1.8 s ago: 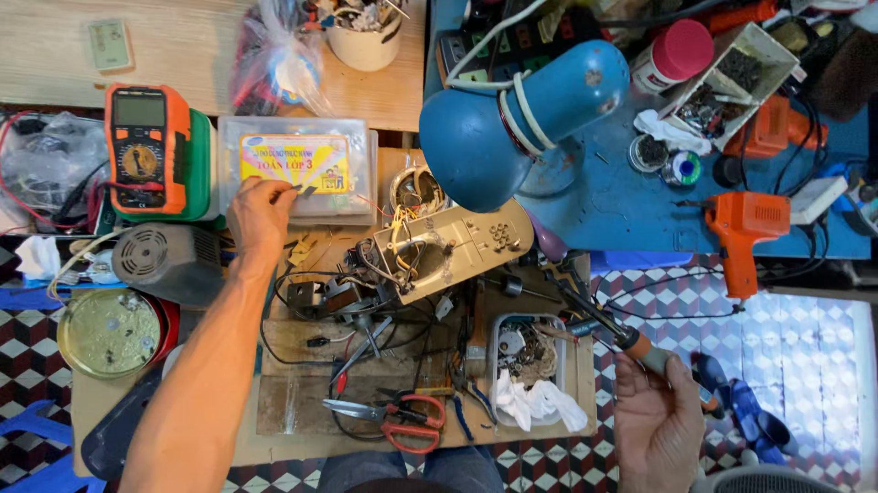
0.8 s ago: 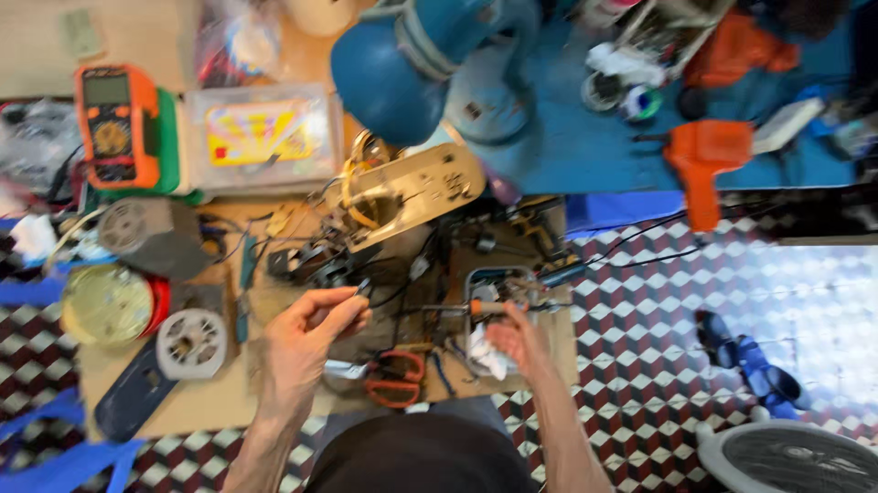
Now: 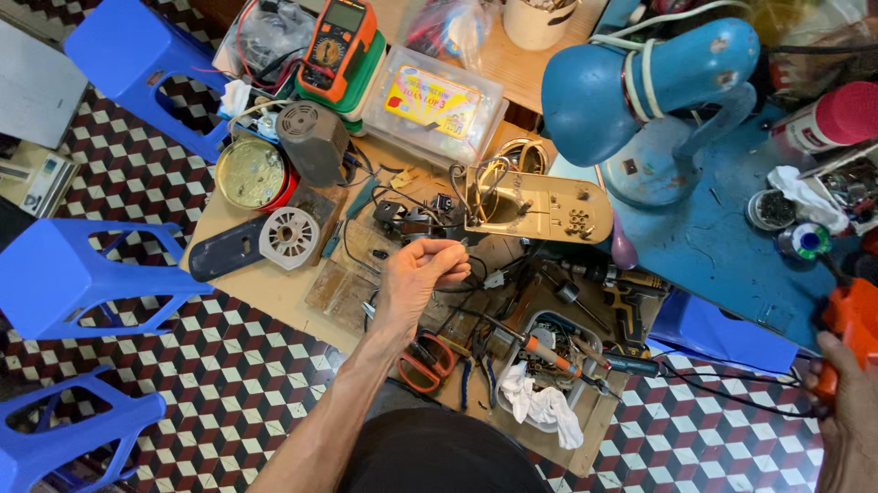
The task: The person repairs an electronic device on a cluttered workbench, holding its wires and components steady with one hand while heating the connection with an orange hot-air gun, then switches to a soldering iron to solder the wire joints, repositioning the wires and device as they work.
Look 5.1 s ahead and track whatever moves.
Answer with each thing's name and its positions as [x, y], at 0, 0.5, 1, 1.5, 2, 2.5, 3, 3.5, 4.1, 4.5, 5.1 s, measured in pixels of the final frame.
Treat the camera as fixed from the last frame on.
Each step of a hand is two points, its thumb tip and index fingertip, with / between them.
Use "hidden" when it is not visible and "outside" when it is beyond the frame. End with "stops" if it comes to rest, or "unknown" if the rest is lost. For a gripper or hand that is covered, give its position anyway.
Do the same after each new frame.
orange soldering gun: [857, 329] [767, 382] [583, 310] [562, 302] [559, 299] [554, 300] [541, 313] [526, 325] [530, 319] [521, 338] [561, 318]
left hand: [456, 247]/[459, 244] [468, 224]/[469, 222] [470, 215]/[473, 211] [468, 221]/[470, 216] [466, 225]/[468, 222] [463, 231]/[465, 230] [463, 231]/[465, 230] [462, 233]/[464, 232] [460, 232]/[460, 234] [461, 242]/[462, 243] [470, 249]/[472, 249]
right hand: [809, 304]/[822, 311] [678, 363]/[713, 340] [524, 325]/[539, 311] [510, 305]/[523, 282] [513, 314]/[533, 287] [519, 315]/[531, 289] [518, 338]/[524, 317] [511, 345]/[515, 330] [511, 342]/[516, 324] [510, 343]/[520, 322] [513, 315]/[538, 290]

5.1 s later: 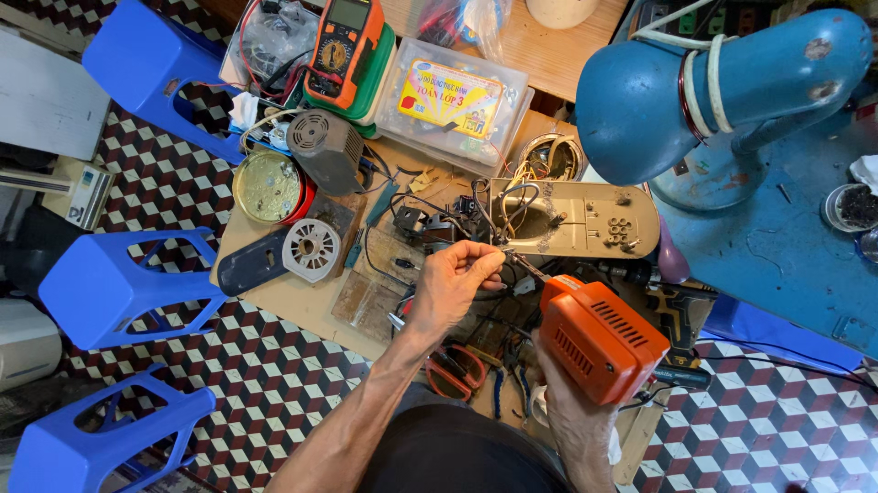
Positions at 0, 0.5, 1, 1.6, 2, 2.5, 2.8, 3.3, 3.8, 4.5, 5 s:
orange soldering gun: [599, 340] [605, 326] [597, 333] [594, 334] [593, 335] [596, 333] [634, 328] [608, 324] [601, 319] stops
left hand: [497, 258]/[500, 256] [496, 255]/[499, 255] [502, 254]/[503, 254] [504, 254]/[504, 252] [503, 259]/[501, 257] [506, 264]/[509, 265] [481, 269]/[485, 267] [492, 244]/[494, 244] stops
right hand: [546, 332]/[573, 304] [542, 335]/[557, 319] [548, 332]/[554, 323] [551, 335]/[545, 328] [550, 337]/[544, 329] [552, 333]/[541, 327] [580, 333]/[572, 322] [554, 329]/[560, 321] [546, 325]/[553, 320] stops

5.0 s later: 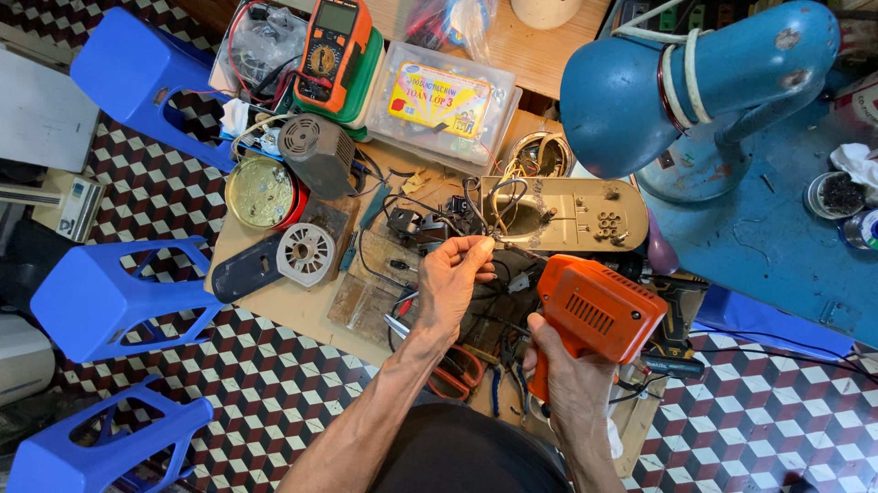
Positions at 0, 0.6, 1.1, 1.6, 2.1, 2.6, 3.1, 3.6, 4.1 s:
orange soldering gun: [595, 312] [655, 342] [772, 280] [786, 275] stops
looped grey wire: hidden hidden hidden [520, 197] [525, 198] [594, 206] [601, 286] [585, 276] [702, 278]
left hand: [487, 243]/[488, 245] [471, 240]/[475, 239] [473, 245]/[478, 241] [471, 243]/[475, 243] [467, 251]/[473, 250] [476, 253]/[480, 252] [490, 262]/[489, 251] [482, 256]/[474, 254] [461, 260]/[465, 246]
right hand: [536, 323]/[547, 314] [580, 340]/[587, 339] [748, 300]/[815, 301] [525, 242]/[537, 213] [509, 234]/[503, 216] [546, 220]/[555, 216] [550, 262]/[552, 255] [524, 263]/[533, 254] [652, 290]/[645, 285]

